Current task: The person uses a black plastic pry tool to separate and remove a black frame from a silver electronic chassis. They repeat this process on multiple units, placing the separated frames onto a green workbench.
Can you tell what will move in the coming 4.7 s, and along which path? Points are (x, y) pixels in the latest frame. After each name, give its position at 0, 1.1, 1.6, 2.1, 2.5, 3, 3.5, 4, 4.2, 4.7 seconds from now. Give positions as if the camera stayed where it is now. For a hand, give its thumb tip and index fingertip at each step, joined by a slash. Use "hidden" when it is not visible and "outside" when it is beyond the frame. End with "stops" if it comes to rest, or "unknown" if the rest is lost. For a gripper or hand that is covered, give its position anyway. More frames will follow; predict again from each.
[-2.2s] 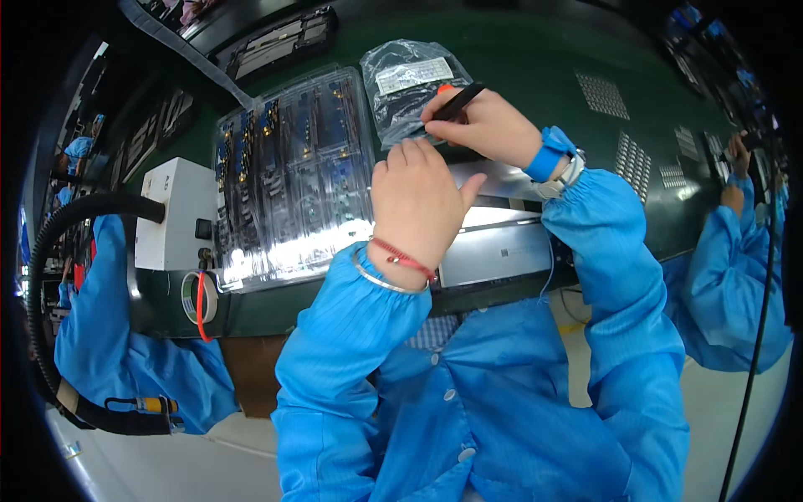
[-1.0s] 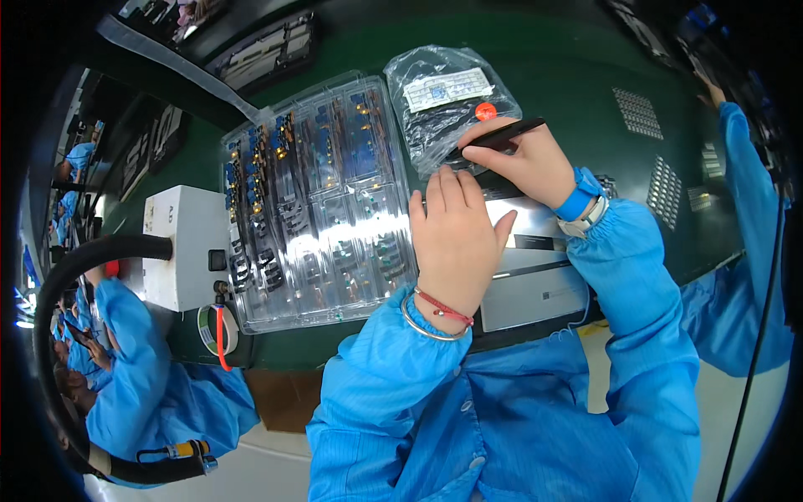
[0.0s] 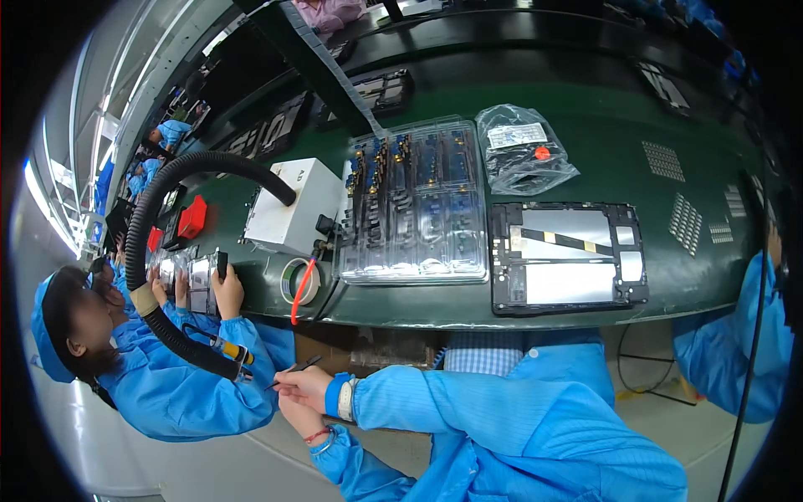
black tweezer-like pry tool: (297, 369) (591, 193) (599, 190) (599, 190) (621, 164) (652, 201) (643, 345) (583, 313) (597, 319) (585, 355)
thin black flex cable: hidden hidden hidden hidden hidden hidden hidden (534, 302) (553, 314) (549, 294)
left hand: (302, 380)/(299, 371) (552, 225)/(553, 205) (551, 224)/(550, 199) (553, 225)/(551, 200) (518, 231)/(516, 207) (379, 161)/(380, 153) (376, 162)/(377, 154) (524, 360)/(540, 358) (547, 366)/(562, 363) (543, 328)/(546, 316)
right hand: (281, 372)/(278, 377) (571, 204)/(570, 198) (577, 200)/(574, 198) (578, 201)/(573, 197) (602, 176)/(595, 189) (637, 204)/(622, 198) (626, 354)/(602, 336) (550, 328)/(527, 315) (559, 328)/(548, 314) (550, 340)/(550, 319)

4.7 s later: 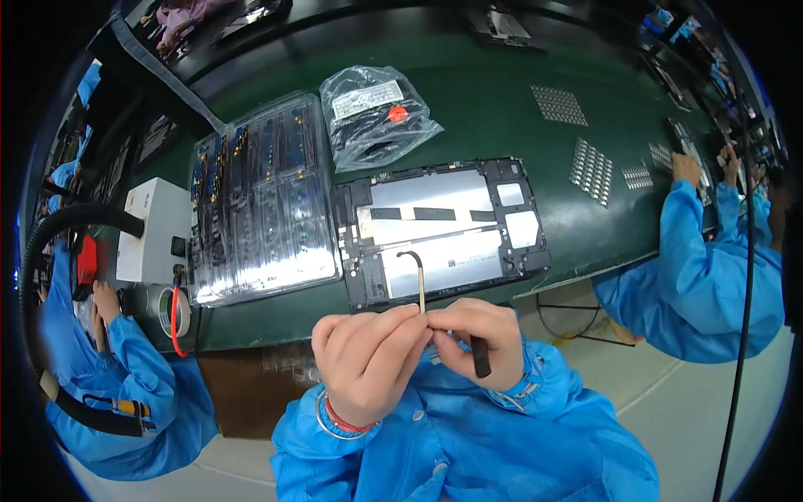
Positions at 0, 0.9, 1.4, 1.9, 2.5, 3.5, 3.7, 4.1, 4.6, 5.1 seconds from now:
black tweezer-like pry tool: (479, 354) (455, 356) (444, 365) (460, 369) (457, 402) (510, 360) (511, 361) (567, 258) (459, 205) (457, 209)
thin black flex cable: (420, 286) (381, 316) (370, 337) (408, 349) (414, 330) (451, 320) (448, 325) (444, 248) (438, 171) (436, 170)
left hand: (419, 329)/(417, 317) (225, 383)/(220, 377) (316, 348)/(295, 321) (386, 353)/(385, 341) (394, 345)/(392, 337) (250, 172)/(253, 173) (227, 161)/(230, 153) (407, 156)/(405, 151) (431, 181)/(412, 156) (430, 179)/(413, 154)
right hand: (433, 339)/(426, 316) (420, 347)/(402, 326) (402, 366)/(389, 347) (410, 365)/(401, 338) (417, 358)/(414, 342) (459, 332)/(458, 319) (462, 333)/(460, 321) (533, 219)/(527, 201) (462, 186)/(447, 170) (466, 186)/(448, 169)

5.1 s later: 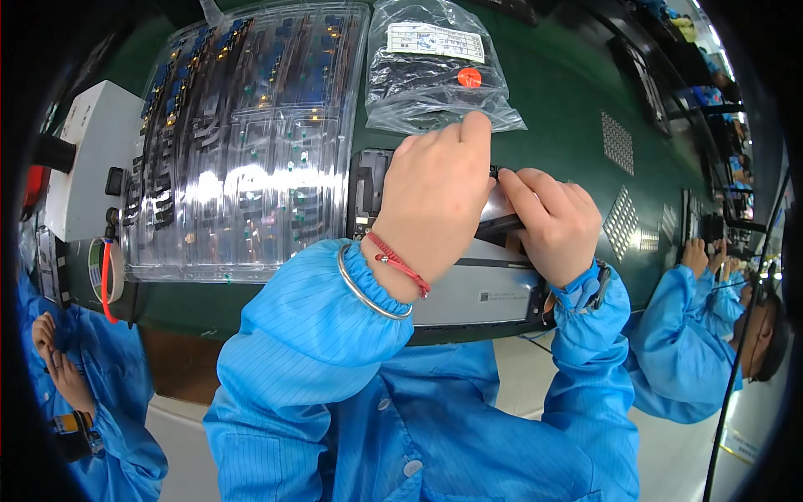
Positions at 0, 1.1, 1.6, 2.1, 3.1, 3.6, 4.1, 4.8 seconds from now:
black tweezer-like pry tool: (499, 225) (595, 213) (585, 212) (580, 215) (593, 222) (527, 200) (500, 219) (613, 256)
tablet chassis with black frame and silver plate: (458, 248) (458, 248) (458, 248) (458, 248) (458, 248) (462, 240) (457, 242) (646, 337)
thin black flex cable: (494, 171) (510, 190) (502, 176) (511, 178) hidden hidden hidden hidden
small blue circuit board with gold part: hidden (578, 203) (572, 197) (565, 197) (560, 196) hidden hidden hidden
left hand: (481, 177)/(479, 142) (472, 200)/(511, 152) (442, 212)/(487, 176) (446, 198)/(482, 182) (489, 214)/(502, 195) (454, 359)/(493, 330) (433, 345)/(462, 319) (573, 406)/(605, 370)
right hand: (517, 201)/(508, 175) (576, 205)/(583, 195) (567, 201)/(573, 188) (564, 205)/(573, 188) (578, 202)/(590, 185) (540, 195)/(512, 161) (515, 206)/(504, 189) (614, 255)/(648, 212)

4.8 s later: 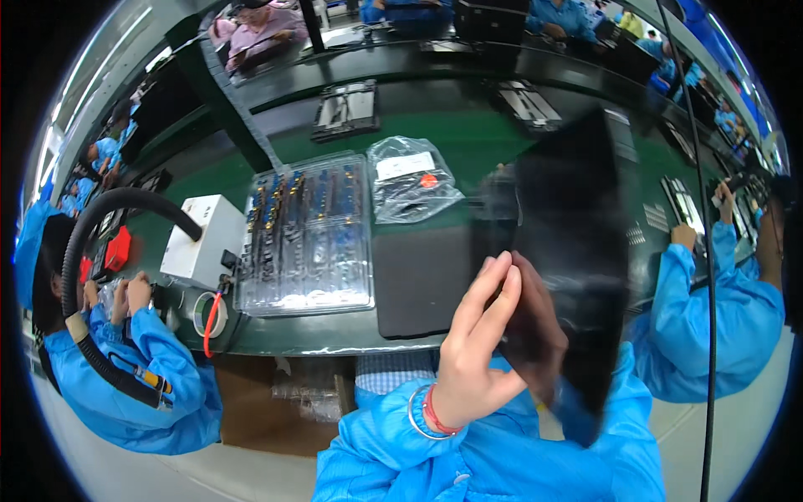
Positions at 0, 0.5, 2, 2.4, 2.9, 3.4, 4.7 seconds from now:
black tweezer-like pry tool: (534, 241) (596, 220) (545, 295) hidden hidden hidden (493, 208)
tablet chassis with black frame and silver plate: (565, 270) (482, 293) (456, 274) (473, 172) (396, 98) (381, 106) (300, 85)
dark foam pad: (423, 282) hidden (454, 347) (467, 245) (400, 128) (389, 132) hidden
left hand: (530, 341)/(515, 289) (496, 361)/(522, 332) (390, 363)/(384, 333) (403, 333)/(410, 316) (337, 282)/(387, 336) (306, 233)/(308, 190) unknown
right hand: (513, 234)/(500, 195) (494, 223)/(485, 188) (540, 300)/(545, 276) (576, 214)/(568, 212) (447, 92)/(454, 107) (438, 105)/(444, 112) (467, 206)/(463, 198)

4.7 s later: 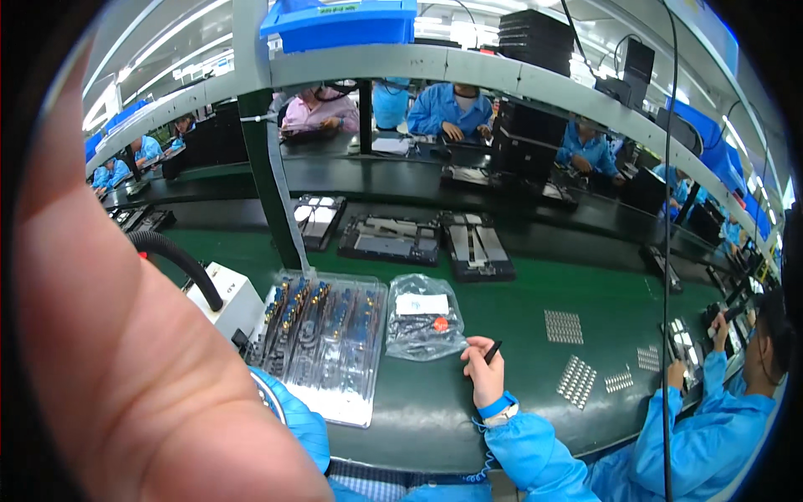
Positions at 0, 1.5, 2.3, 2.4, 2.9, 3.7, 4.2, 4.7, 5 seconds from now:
black tweezer-like pry tool: (491, 354) (498, 385) (439, 401) (440, 404) (448, 407) (442, 400) stops
right hand: (467, 349)/(464, 341) (519, 354)/(467, 373) (417, 401)/(413, 388) (420, 400)/(413, 387) (425, 407)/(412, 400) (426, 396)/(412, 381) stops

